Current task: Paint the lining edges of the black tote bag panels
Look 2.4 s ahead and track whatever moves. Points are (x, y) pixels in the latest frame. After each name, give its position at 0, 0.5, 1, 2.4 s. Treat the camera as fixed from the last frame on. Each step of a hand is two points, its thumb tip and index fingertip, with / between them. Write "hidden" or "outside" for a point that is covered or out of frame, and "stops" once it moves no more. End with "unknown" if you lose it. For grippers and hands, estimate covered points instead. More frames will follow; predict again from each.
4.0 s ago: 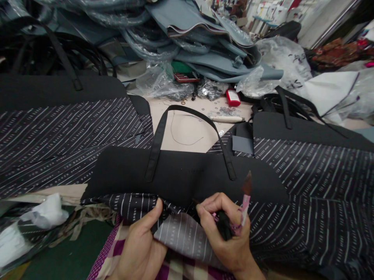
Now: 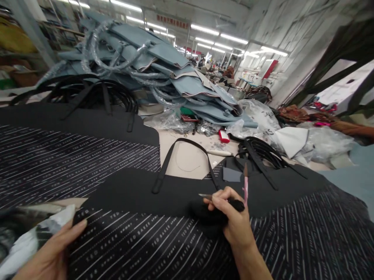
pink-handled brush: (246, 187) (233, 202) (236, 208) (243, 217)
black thread snips: (225, 201) (214, 221) (214, 227) (219, 232)
black tote panel with striped lining: (175, 218) (180, 213) (182, 213) (177, 217)
right hand: (215, 197)/(223, 204) (201, 214)/(208, 227) (202, 218)/(207, 232) (206, 224)/(209, 238)

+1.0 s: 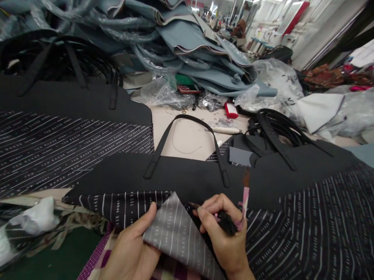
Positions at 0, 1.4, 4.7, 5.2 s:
pink-handled brush: (245, 198) (254, 209) (257, 189) (228, 193)
black thread snips: (217, 219) (222, 225) (231, 209) (204, 214)
black tote panel with striped lining: (181, 198) (176, 203) (51, 126) (51, 126)
black tote panel with striped lining: (316, 187) (316, 187) (176, 209) (163, 199)
right hand: (202, 208)/(208, 224) (207, 215)/(211, 232) (213, 202)/(222, 215) (189, 206)/(193, 219)

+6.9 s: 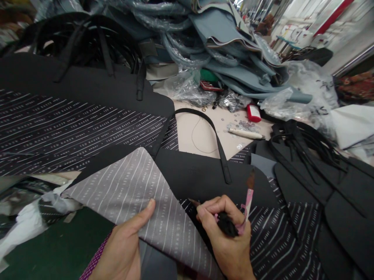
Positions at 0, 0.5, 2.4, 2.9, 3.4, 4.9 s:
pink-handled brush: (249, 201) (235, 198) outside (340, 145) outside (270, 195)
black thread snips: (219, 220) (211, 218) (336, 182) (313, 162) (339, 127) (236, 208)
black tote panel with striped lining: (181, 198) (180, 198) hidden (67, 112) stops
black tote panel with striped lining: (339, 206) (339, 206) (358, 217) (342, 213) (305, 219) (172, 190)
left hand: (164, 206)/(163, 198) (166, 215)/(163, 196) unknown
right hand: (202, 207)/(206, 223) (196, 207)/(201, 221) (307, 176)/(316, 185) (295, 148)/(301, 161) (338, 117)/(343, 133) (221, 196)/(223, 208)

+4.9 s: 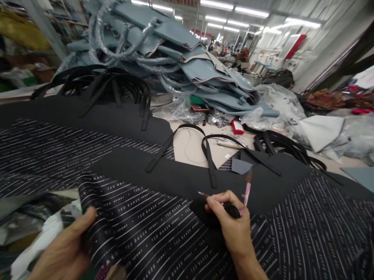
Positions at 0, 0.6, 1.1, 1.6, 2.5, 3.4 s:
pink-handled brush: (247, 192) (249, 199) (251, 205) (247, 215) (239, 217) (249, 215)
black thread snips: (224, 206) (223, 214) (223, 221) (223, 235) (216, 238) (224, 234)
black tote panel with striped lining: (172, 202) (175, 207) (177, 210) (184, 211) stops

